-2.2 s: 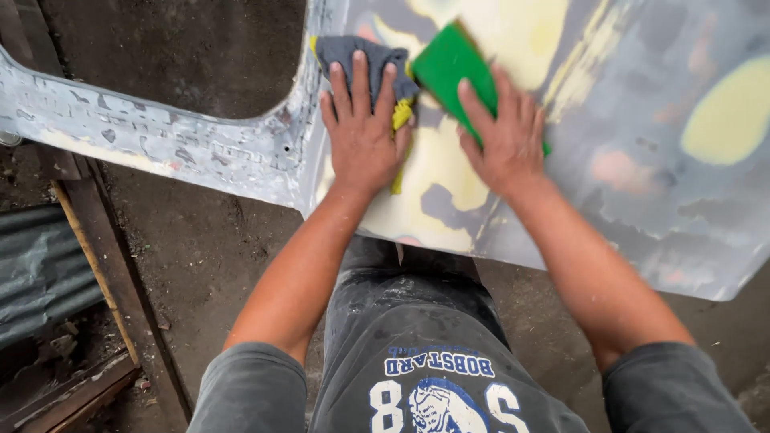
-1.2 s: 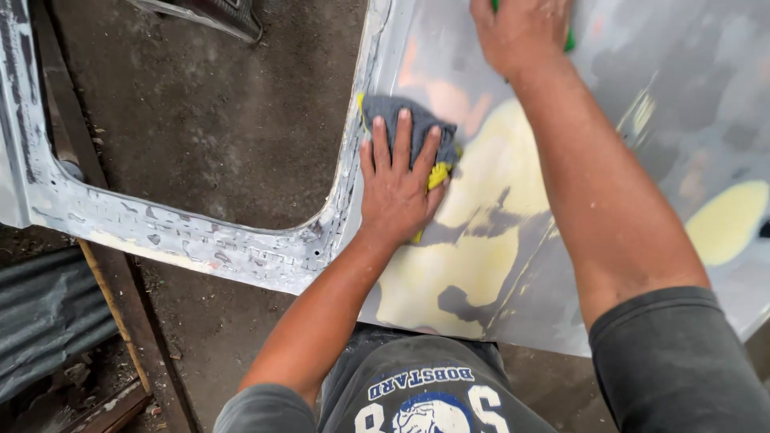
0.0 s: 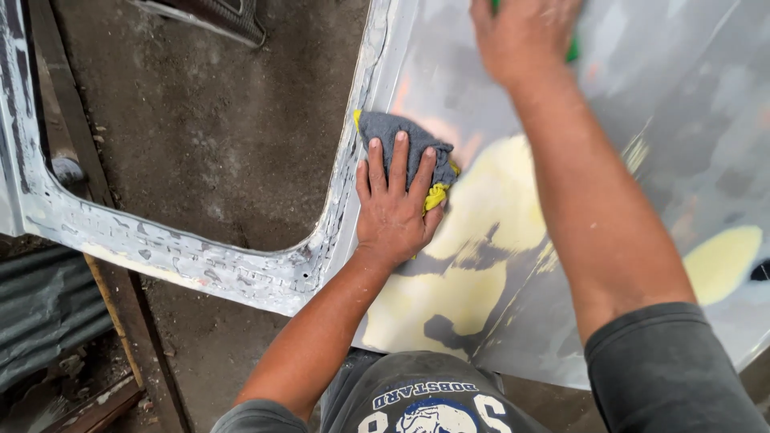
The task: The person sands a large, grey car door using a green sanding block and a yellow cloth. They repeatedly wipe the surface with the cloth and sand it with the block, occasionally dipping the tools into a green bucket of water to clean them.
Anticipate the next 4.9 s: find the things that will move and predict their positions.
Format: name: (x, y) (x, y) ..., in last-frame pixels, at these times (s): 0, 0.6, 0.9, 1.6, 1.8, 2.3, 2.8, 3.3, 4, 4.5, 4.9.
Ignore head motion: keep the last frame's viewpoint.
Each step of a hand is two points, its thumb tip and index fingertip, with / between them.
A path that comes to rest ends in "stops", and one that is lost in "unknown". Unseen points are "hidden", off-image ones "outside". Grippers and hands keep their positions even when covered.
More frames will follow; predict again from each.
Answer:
green sanding block: (527, 23) (580, 14) (673, 100) (737, 157) (737, 159) (731, 187) (692, 209) (567, 287) (683, 213) (675, 255) (757, 95)
grey and yellow cloth: (407, 153) (410, 149) (470, 14) outside (712, 79) (751, 51) (533, 276) (509, 225) (609, 182) (644, 130) (620, 120)
left hand: (440, 205)/(430, 153) (447, 198)/(436, 144) (515, 65)/outside outside (674, 150)/(725, 93) (728, 97)/outside (510, 313)/(550, 283) (506, 270)/(530, 232) (609, 227)/(641, 183) (632, 182)/(675, 129) (623, 175)/(650, 120)

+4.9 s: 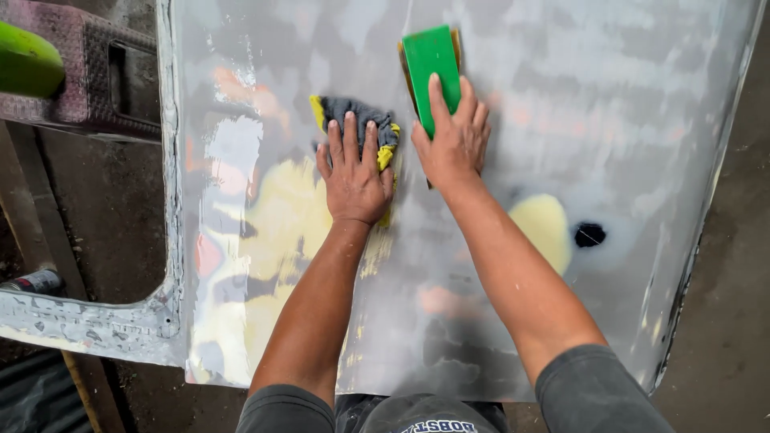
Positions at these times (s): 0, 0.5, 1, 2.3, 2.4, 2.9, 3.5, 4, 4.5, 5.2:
green sanding block: (436, 87) (445, 70) (442, 187) (560, 50) (557, 33) (455, 183) (463, 274) (581, 239) (460, 302) (497, 351)
grey and yellow cloth: (356, 130) (356, 126) (355, 128) (356, 127) (356, 126) (354, 129) (400, 200) (488, 191) (380, 296) (415, 345)
left hand: (390, 173)/(378, 124) (386, 171)/(368, 121) (387, 170)/(368, 120) (386, 171)/(369, 120) (387, 170)/(370, 120) (388, 171)/(371, 120) (416, 244)/(417, 197) (492, 243)/(507, 201) (400, 331)/(396, 295) (439, 373)/(437, 341)
right hand: (418, 133)/(435, 82) (431, 123)/(445, 70) (435, 217)/(445, 173) (522, 77)/(555, 29) (524, 57)/(558, 6) (447, 216)/(456, 172) (457, 308)/(466, 272) (541, 260)/(578, 232) (463, 333)/(472, 299) (500, 376)/(516, 350)

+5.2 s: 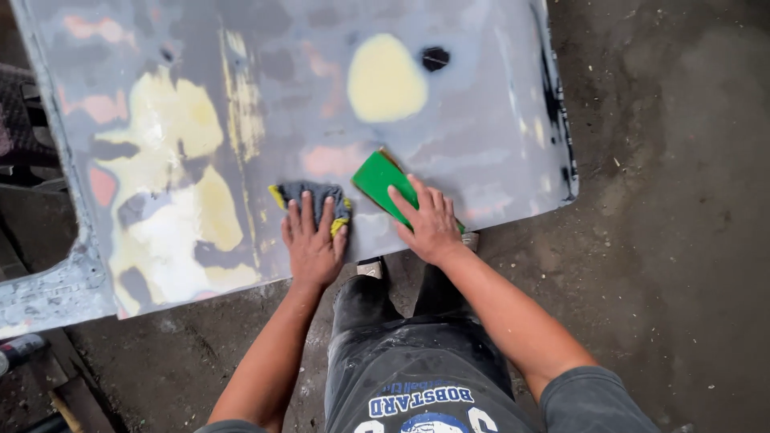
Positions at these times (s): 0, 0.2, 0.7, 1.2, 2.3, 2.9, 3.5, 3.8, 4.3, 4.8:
green sanding block: (391, 190) (498, 150) (542, 138) (502, 135) (329, 159) (383, 152) (393, 189) (466, 70) (441, 20) (411, 4)
grey and yellow cloth: (310, 204) (344, 181) (435, 166) (439, 181) (259, 219) (306, 150) (299, 183) stops
left hand: (345, 227)/(330, 196) (383, 201)/(362, 173) (456, 193)/(444, 160) (461, 205)/(443, 173) (299, 221)/(269, 207) (353, 165)/(326, 136) (337, 193)/(307, 173) stops
right hand: (406, 217)/(403, 178) (478, 186)/(488, 149) (532, 170)/(543, 131) (498, 170)/(503, 131) (355, 188)/(331, 155) (395, 178)/(383, 136) (416, 206)/(399, 169) (455, 112)/(462, 66) (429, 66)/(435, 21) (405, 49)/outside

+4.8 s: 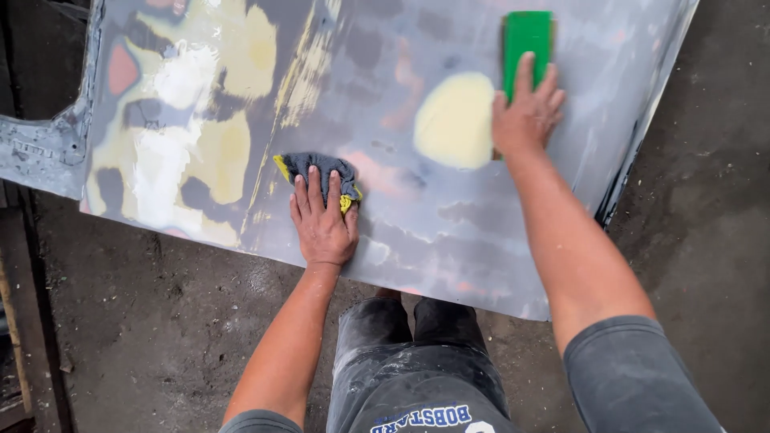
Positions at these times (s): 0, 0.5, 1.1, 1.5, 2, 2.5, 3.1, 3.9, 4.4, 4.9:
green sanding block: (526, 66) (556, 104) (547, 156) (420, 236) (407, 217) (562, 206) (634, 213) (640, 119) (559, 53) outside
grey and yellow cloth: (319, 178) (319, 178) (320, 177) (320, 179) (320, 180) (483, 229) (570, 194) (566, 137) (499, 105) (450, 82)
left hand: (353, 209)/(334, 173) (352, 210)/(333, 173) (353, 209)/(334, 173) (353, 209)/(334, 174) (353, 209)/(336, 175) (489, 270)/(496, 232) (588, 234)/(591, 198) (612, 152)/(587, 126) (539, 111)/(507, 91) (486, 59)/(451, 59)
right hand: (494, 103)/(525, 59) (512, 138)/(541, 98) (514, 189)/(539, 150) (441, 253)/(420, 220) (425, 248)/(411, 210) (537, 236)/(569, 203) (620, 246)/(644, 210) (648, 154)/(651, 112) (583, 88)/(565, 49) outside

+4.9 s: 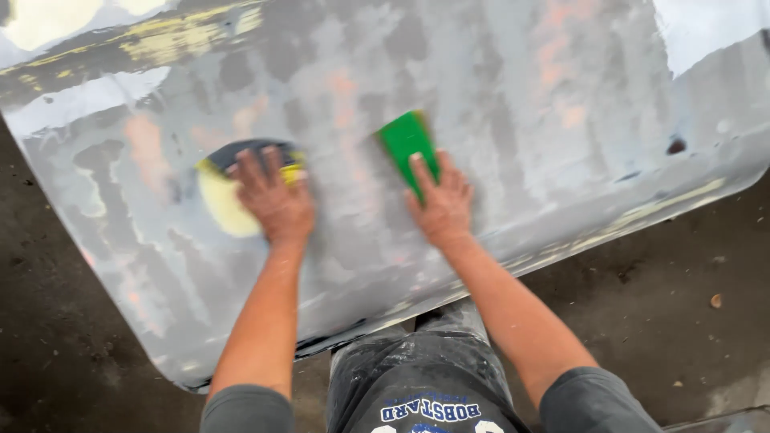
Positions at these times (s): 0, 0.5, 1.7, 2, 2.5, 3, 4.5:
green sanding block: (413, 156) (563, 31) (527, 250) (559, 280) (755, 269) outside outside
grey and yellow cloth: (255, 162) (350, 167) (502, 255) (507, 218) (658, 194) outside outside
sandpaper sheet: hidden hidden (521, 256) (548, 281) (743, 268) outside outside
left hand: (304, 178)/(271, 150) (384, 193)/(364, 161) (506, 272)/(496, 232) (517, 209)/(508, 190) (668, 183)/(650, 161) outside outside
right hand: (411, 194)/(419, 156) (527, 69)/(560, 24) (546, 242)/(524, 232) (568, 277)/(548, 259) (767, 273)/(738, 262) outside outside

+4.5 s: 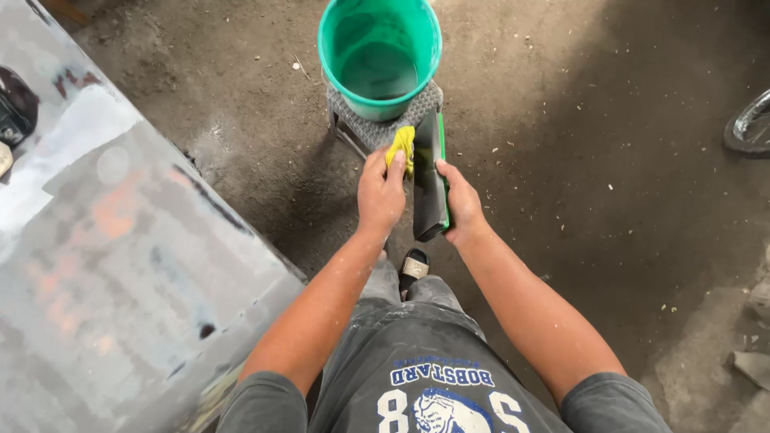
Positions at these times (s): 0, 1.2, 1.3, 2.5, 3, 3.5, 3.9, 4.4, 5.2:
green sanding block: (436, 172) (361, 42) (364, 40) (373, 30) (354, 58) (345, 103) (347, 65) (384, 25) (363, 43)
grey and yellow cloth: (401, 149) hidden hidden outside outside (391, 85) outside outside hidden
sandpaper sheet: (427, 177) (361, 42) (364, 40) (375, 28) (358, 55) (348, 99) (351, 61) (391, 22) (373, 24)
left hand: (399, 158)/(399, 149) (356, 48)/(364, 53) (357, 44)/(365, 45) (368, 15)/(377, 26) (349, 42)/(370, 58) (335, 96)/(359, 92) (337, 56)/(358, 58) (374, 14)/(395, 12) (368, 24)/(350, 50)
right hand: (439, 163)/(423, 169) (377, 26)/(370, 33) (377, 16)/(371, 21) outside (359, 2)/(365, 6) (404, 106)/(406, 103) (387, 16)/(380, 15) outside (354, 8)/(356, 25)

